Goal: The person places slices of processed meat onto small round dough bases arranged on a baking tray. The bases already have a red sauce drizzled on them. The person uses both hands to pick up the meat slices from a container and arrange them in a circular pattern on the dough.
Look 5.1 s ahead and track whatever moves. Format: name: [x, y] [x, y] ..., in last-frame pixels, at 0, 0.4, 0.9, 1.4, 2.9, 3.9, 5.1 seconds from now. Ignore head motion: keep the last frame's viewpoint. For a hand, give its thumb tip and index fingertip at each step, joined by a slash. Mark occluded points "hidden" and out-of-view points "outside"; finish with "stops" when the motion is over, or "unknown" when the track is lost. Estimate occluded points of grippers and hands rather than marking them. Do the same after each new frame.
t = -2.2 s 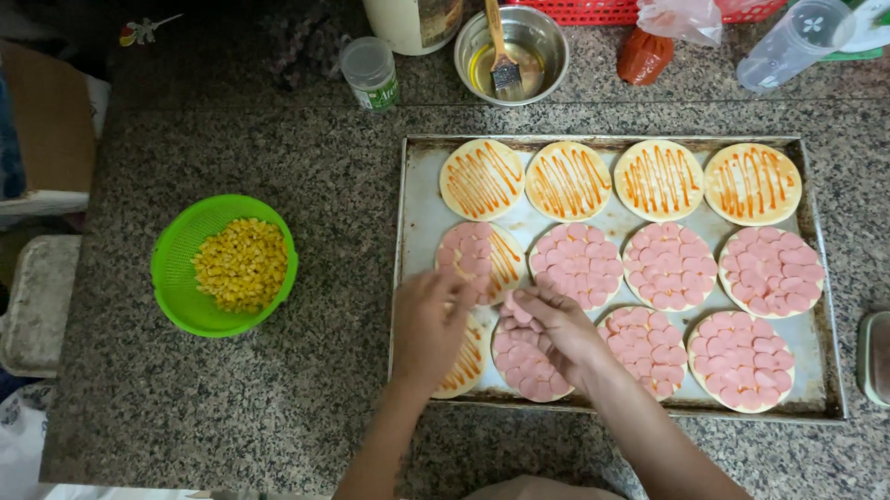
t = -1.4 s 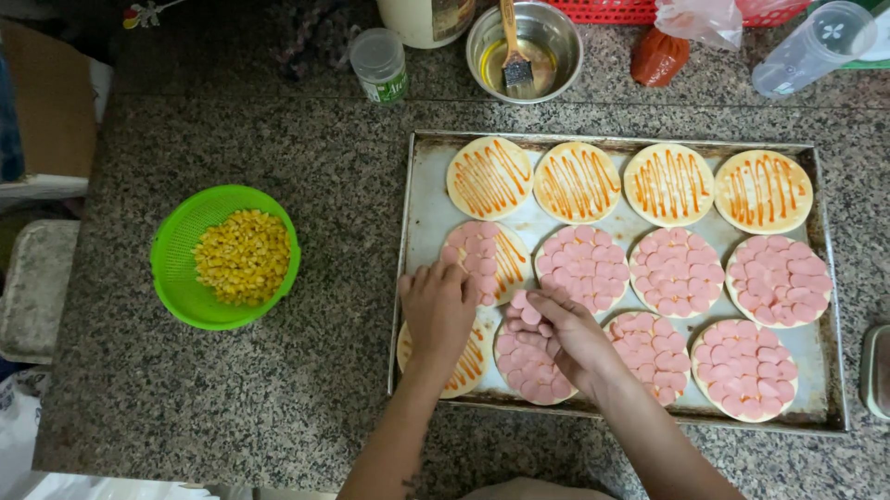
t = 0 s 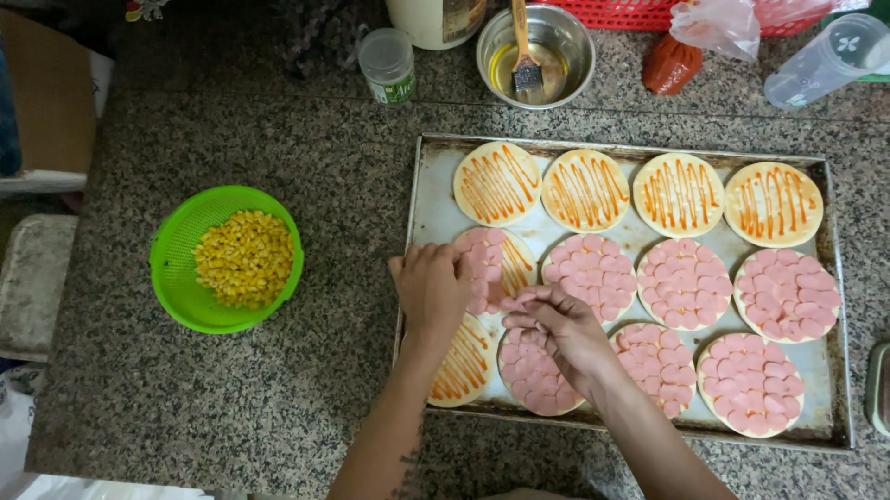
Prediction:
small stack of pink meat slices: [527, 304] [528, 295] [525, 306] [525, 311] [528, 305] [568, 291] hidden
left hand: [464, 260]/[455, 265] [473, 265]/[462, 268] [520, 311]/[512, 305] [514, 307]/[513, 305] [468, 278]/[458, 281] [518, 244]/[511, 246] [563, 300]/[560, 288]
right hand: [524, 308]/[512, 295] [526, 296]/[521, 289] [524, 293]/[515, 293] [513, 294]/[507, 305] [527, 302]/[527, 302] [563, 283]/[548, 287] [614, 257]/[561, 256]

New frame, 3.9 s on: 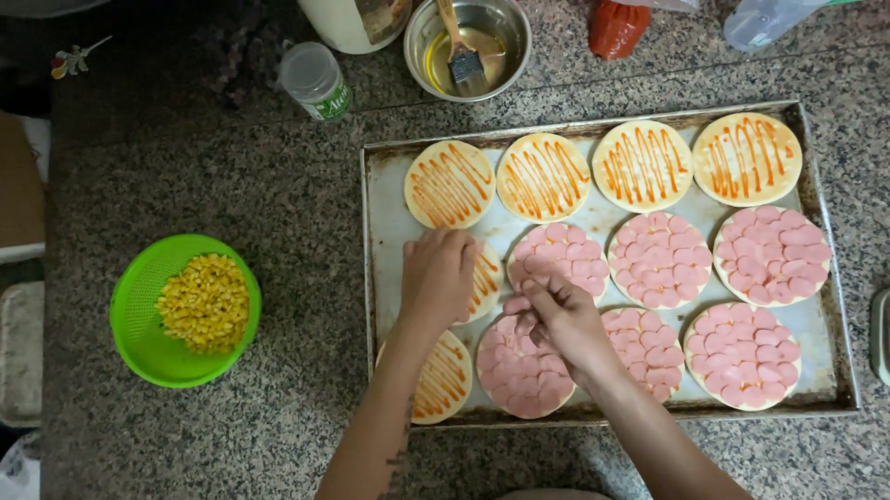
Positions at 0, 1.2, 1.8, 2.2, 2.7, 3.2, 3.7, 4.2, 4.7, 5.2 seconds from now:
handful of pink meat slices: hidden hidden hidden hidden hidden hidden hidden hidden outside [852, 297]
left hand: [476, 248]/[472, 249] [523, 303]/[519, 292] [424, 284]/[420, 281] [449, 253]/[444, 249] [436, 248]/[424, 250] [443, 254]/[444, 244] [473, 270]/[470, 260] [716, 343]/[714, 330] outside outside
right hand: [527, 281]/[514, 287] [573, 248]/[523, 253] [531, 292]/[511, 296] [534, 292]/[514, 298] [532, 289]/[512, 297] [535, 294]/[517, 299] [608, 294]/[584, 295] outside outside [846, 329]/[878, 311]

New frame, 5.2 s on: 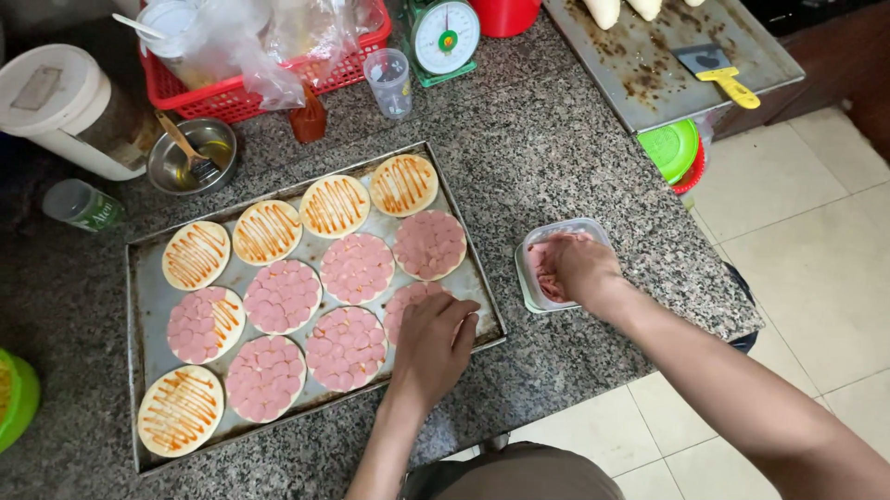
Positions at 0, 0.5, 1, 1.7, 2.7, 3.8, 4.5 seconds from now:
handful of pink meat slices: [551, 261] [564, 257] [559, 266] [335, 356] [260, 324] [259, 316] [288, 314]
left hand: [475, 314]/[478, 308] [474, 318]/[478, 312] [483, 309]/[489, 302] [285, 347]/[292, 345] [237, 307]/[238, 312] [238, 304]/[226, 310] [233, 312]/[239, 306]
right hand: [553, 286]/[574, 266] [565, 255]/[555, 249] [552, 240]/[540, 252] [326, 354]/[321, 361] [253, 326]/[249, 316] [243, 301]/[247, 302] [287, 307]/[289, 304]

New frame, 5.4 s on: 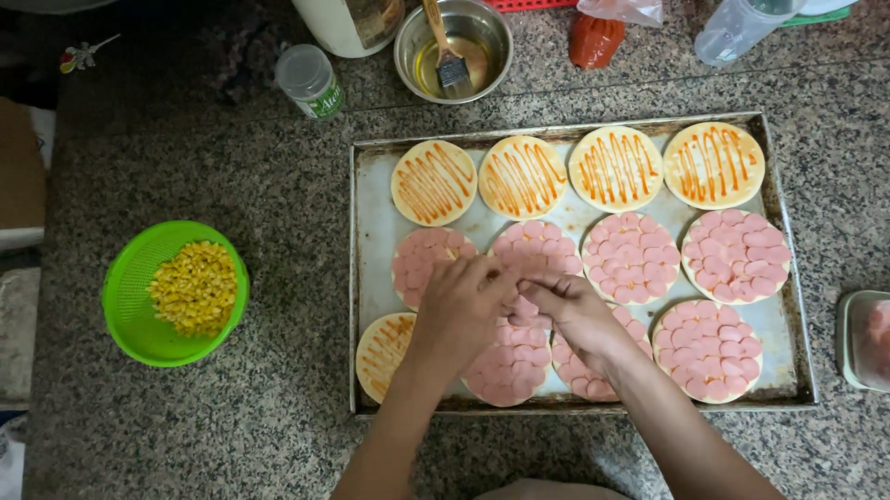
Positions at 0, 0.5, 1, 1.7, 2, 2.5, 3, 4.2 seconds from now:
handful of pink meat slices: [523, 299] [526, 298] [529, 291] [524, 297] [525, 301] [533, 301] [524, 300] [520, 319]
left hand: [505, 296]/[512, 282] [506, 300]/[503, 296] [472, 263]/[465, 264] [517, 298]/[512, 284] [489, 296]/[485, 295] [470, 287]/[464, 287] [462, 280]/[453, 287] [463, 307]/[458, 308]
right hand: [517, 285]/[504, 277] [516, 284]/[512, 278] [532, 282]/[524, 274] [525, 274]/[517, 279] [522, 280]/[511, 284] [529, 286]/[517, 281] [520, 292]/[514, 289] [512, 301]/[507, 295]

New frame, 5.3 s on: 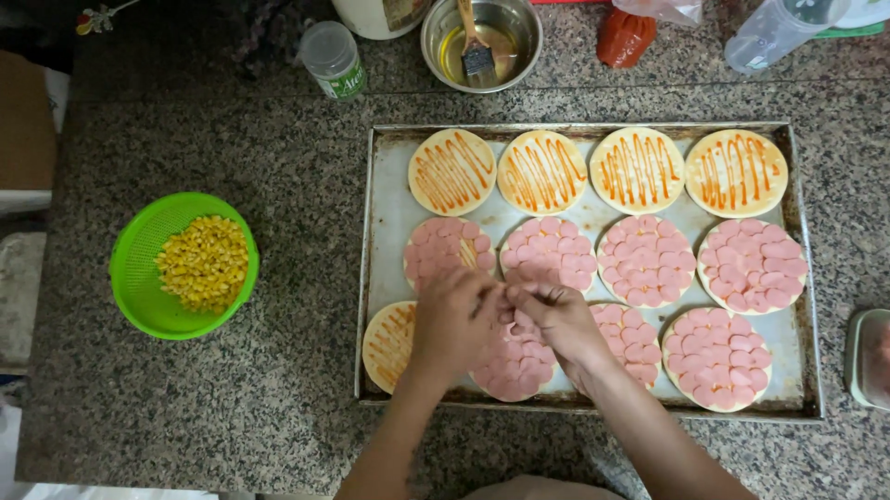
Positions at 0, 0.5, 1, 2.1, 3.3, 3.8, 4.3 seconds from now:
handful of pink meat slices: [526, 308] [527, 292] [525, 286] [518, 290] [523, 291] [520, 292] [537, 347]
left hand: [501, 291]/[497, 290] [476, 245]/[472, 245] [464, 242]/[458, 242] [475, 256]/[468, 256] [475, 282]/[474, 276] [466, 269]/[457, 272] [523, 353]/[525, 340]
right hand: [509, 292]/[501, 293] [520, 291]/[514, 272] [523, 271]/[517, 265] [516, 280]/[511, 274] [526, 306]/[509, 275] [516, 291]/[508, 288] [536, 320]/[517, 329]

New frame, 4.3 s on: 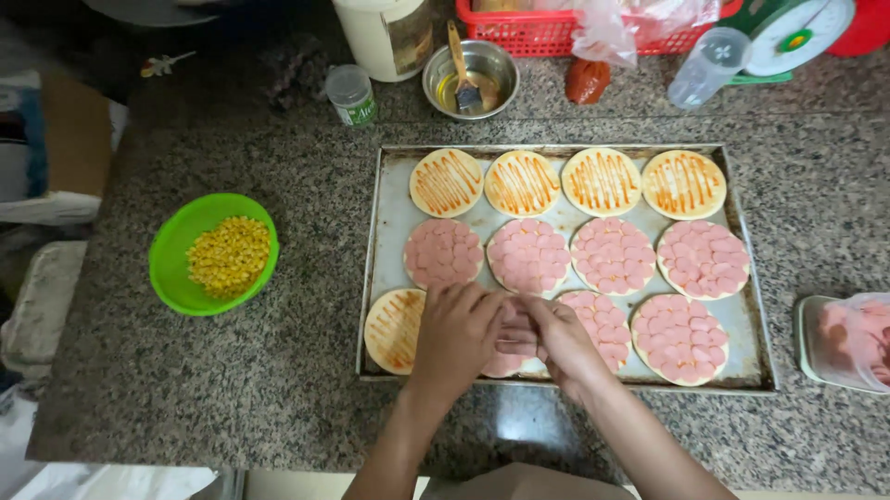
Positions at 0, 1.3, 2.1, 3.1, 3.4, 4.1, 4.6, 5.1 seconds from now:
handful of pink meat slices: [519, 319] [459, 298] [461, 308] [451, 310] [454, 312] [455, 314] [445, 330] [450, 323]
left hand: [505, 314]/[505, 302] [378, 292]/[379, 299] [410, 297]/[401, 301] [396, 311]/[390, 314] [416, 315]/[413, 315] [410, 306]/[399, 310] [407, 318]/[404, 318] [411, 323]/[407, 325]
right hand: [517, 294]/[502, 306] [459, 293]/[454, 293] [459, 305]/[459, 298] [452, 301]/[447, 306] [455, 301]/[454, 305] [453, 309]/[454, 314] [439, 319]/[435, 319] [450, 314]/[443, 322]

